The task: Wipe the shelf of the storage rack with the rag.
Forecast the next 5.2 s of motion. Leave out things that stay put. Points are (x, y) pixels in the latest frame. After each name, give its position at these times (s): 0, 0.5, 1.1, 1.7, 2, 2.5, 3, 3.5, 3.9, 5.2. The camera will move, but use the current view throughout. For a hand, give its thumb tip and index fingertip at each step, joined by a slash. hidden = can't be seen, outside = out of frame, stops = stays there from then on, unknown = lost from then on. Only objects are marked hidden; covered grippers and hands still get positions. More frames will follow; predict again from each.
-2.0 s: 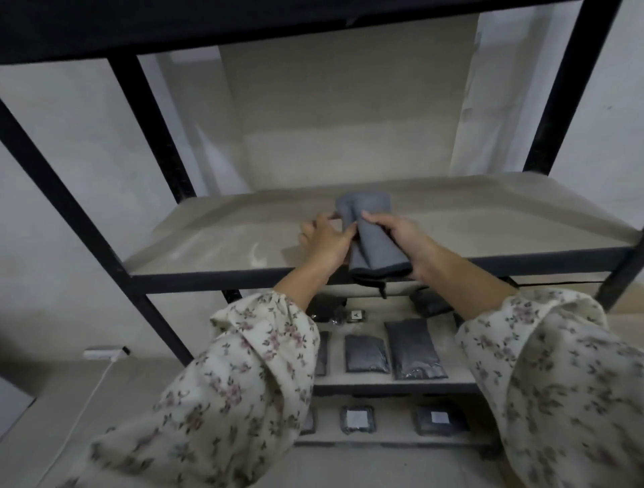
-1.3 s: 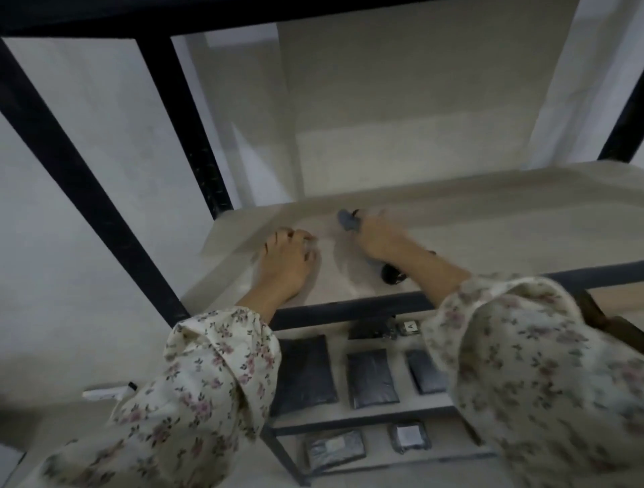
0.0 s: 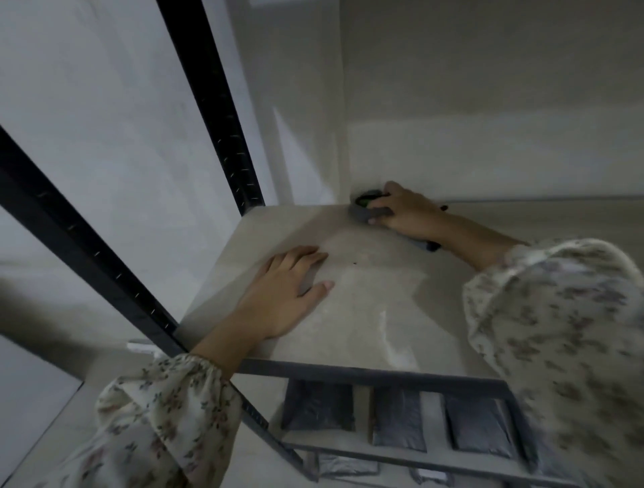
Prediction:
gray folded rag: (387, 216) (374, 243) (374, 304) (383, 304) (346, 241) (319, 230) (376, 357) (403, 369) (380, 279) (494, 369)
left hand: (330, 279)/(327, 251) (330, 282)/(328, 253) (324, 285)/(324, 254) (291, 275)/(310, 252) (316, 222)/(340, 217) (335, 219)/(331, 188) (389, 366)/(409, 324) (415, 377)/(427, 339) (399, 284)/(404, 257) (447, 341)/(436, 321)
right hand: (366, 220)/(373, 222) (363, 246)/(357, 235) (365, 313)/(352, 302) (375, 311)/(361, 310) (350, 218)/(340, 207) (388, 292)/(402, 273) (447, 410)/(434, 297) (449, 399)/(439, 294) (444, 393)/(441, 288) (462, 356)/(458, 278)

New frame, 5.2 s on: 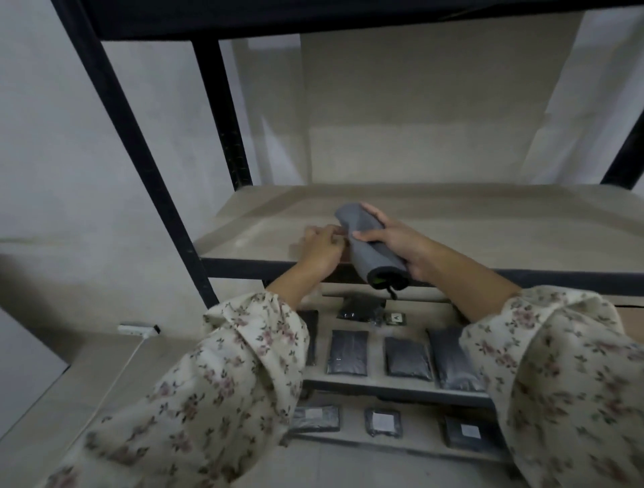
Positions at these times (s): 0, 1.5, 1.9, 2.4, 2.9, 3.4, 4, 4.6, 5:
gray folded rag: (370, 248) (290, 204) (292, 190) (250, 199) (249, 198) (241, 195) (241, 215) (220, 222) (216, 227)
left hand: (348, 236)/(347, 232) (249, 225)/(247, 218) (250, 226)/(247, 219) (249, 224)/(248, 220) (248, 221)/(245, 215) (236, 227)/(240, 219) (192, 208)/(185, 188) (182, 203)/(156, 175) (181, 202)/(157, 176)
right hand: (349, 234)/(355, 203) (284, 202)/(288, 199) (288, 186)/(290, 184) (244, 200)/(238, 194) (248, 200)/(233, 196) (240, 200)/(228, 192) (242, 218)/(223, 218) (216, 224)/(200, 222) (216, 229)/(197, 231)

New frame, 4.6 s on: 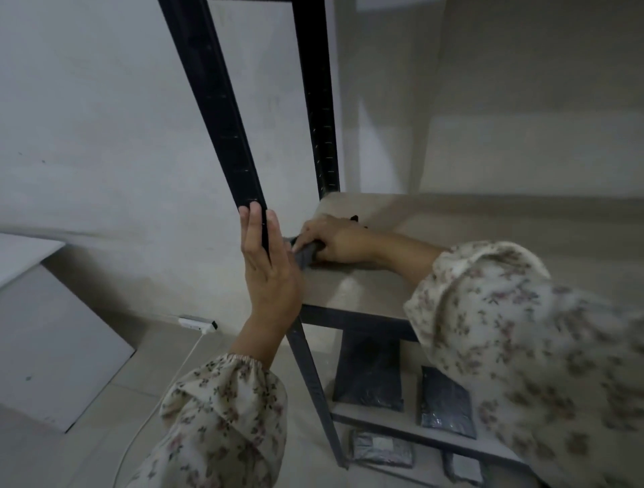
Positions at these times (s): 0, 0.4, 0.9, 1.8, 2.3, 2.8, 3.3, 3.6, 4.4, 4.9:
gray folded rag: (317, 252) (314, 260) (375, 231) (319, 252) (314, 248) (334, 224) (393, 248) (385, 244) (378, 273) (413, 271)
left hand: (280, 235)/(260, 207) (282, 235)/(261, 208) (335, 232)/(314, 197) (320, 272)/(323, 240) (323, 266)/(330, 232) (337, 234)/(343, 204) (403, 256)/(422, 227) (394, 252)/(405, 223) (381, 281)/(402, 247) (416, 286)/(434, 249)
right hand: (313, 255)/(291, 250) (314, 262)/(289, 263) (364, 215)/(359, 215) (416, 264)/(415, 248) (454, 309)/(430, 252) (457, 315)/(437, 254) (452, 312)/(441, 254) (447, 314)/(444, 254) (467, 334)/(453, 266) (497, 348)/(485, 286)

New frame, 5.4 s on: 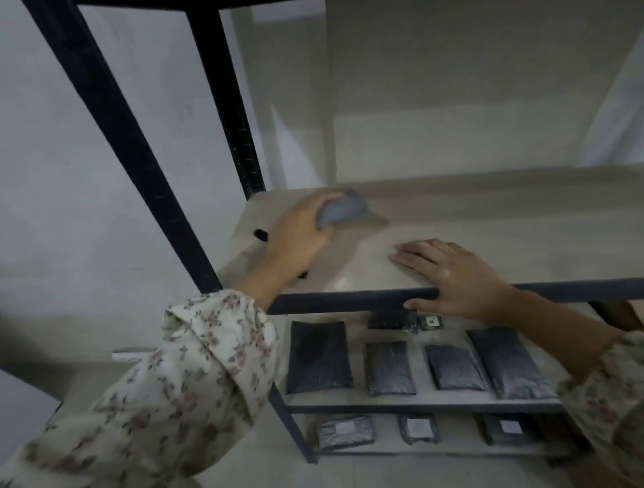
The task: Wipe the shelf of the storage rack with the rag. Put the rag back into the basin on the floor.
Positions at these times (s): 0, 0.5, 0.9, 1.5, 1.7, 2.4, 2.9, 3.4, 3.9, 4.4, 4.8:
gray folded rag: (327, 216) (331, 227) (338, 225) (353, 262) (366, 255) (341, 270) (445, 322) outside outside outside outside
left hand: (333, 228)/(341, 195) (336, 225)/(338, 199) (345, 223)/(351, 202) (350, 231)/(356, 230) (356, 240)/(354, 233) (297, 260)/(302, 242) (353, 291)/(368, 274) outside/(623, 405) outside outside outside
right hand: (404, 301)/(394, 255) (406, 301)/(393, 252) (407, 301)/(394, 251) (374, 260)/(374, 259) (356, 240)/(373, 229) (337, 285)/(322, 269) (446, 315)/(439, 280) outside outside outside outside

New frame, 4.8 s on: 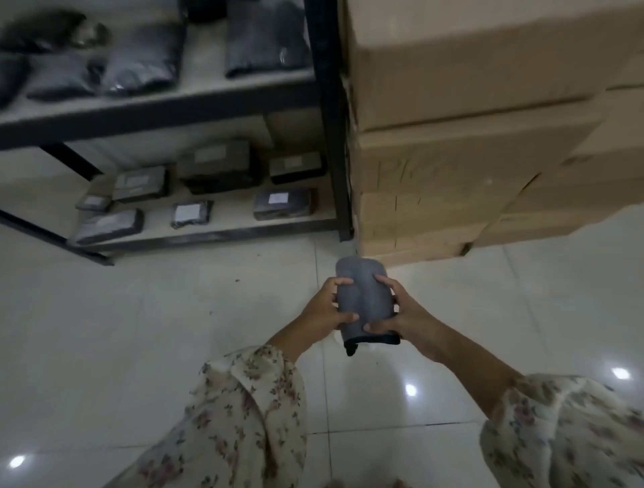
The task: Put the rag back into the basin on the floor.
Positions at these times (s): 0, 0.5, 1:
gray folded rag: (365, 302) (365, 314) (343, 307)
left hand: (360, 318)/(355, 287) (350, 325)/(353, 306) (340, 327)/(337, 314)
right hand: (362, 334)/(370, 280) (359, 332)/(374, 306) (344, 325)/(353, 297)

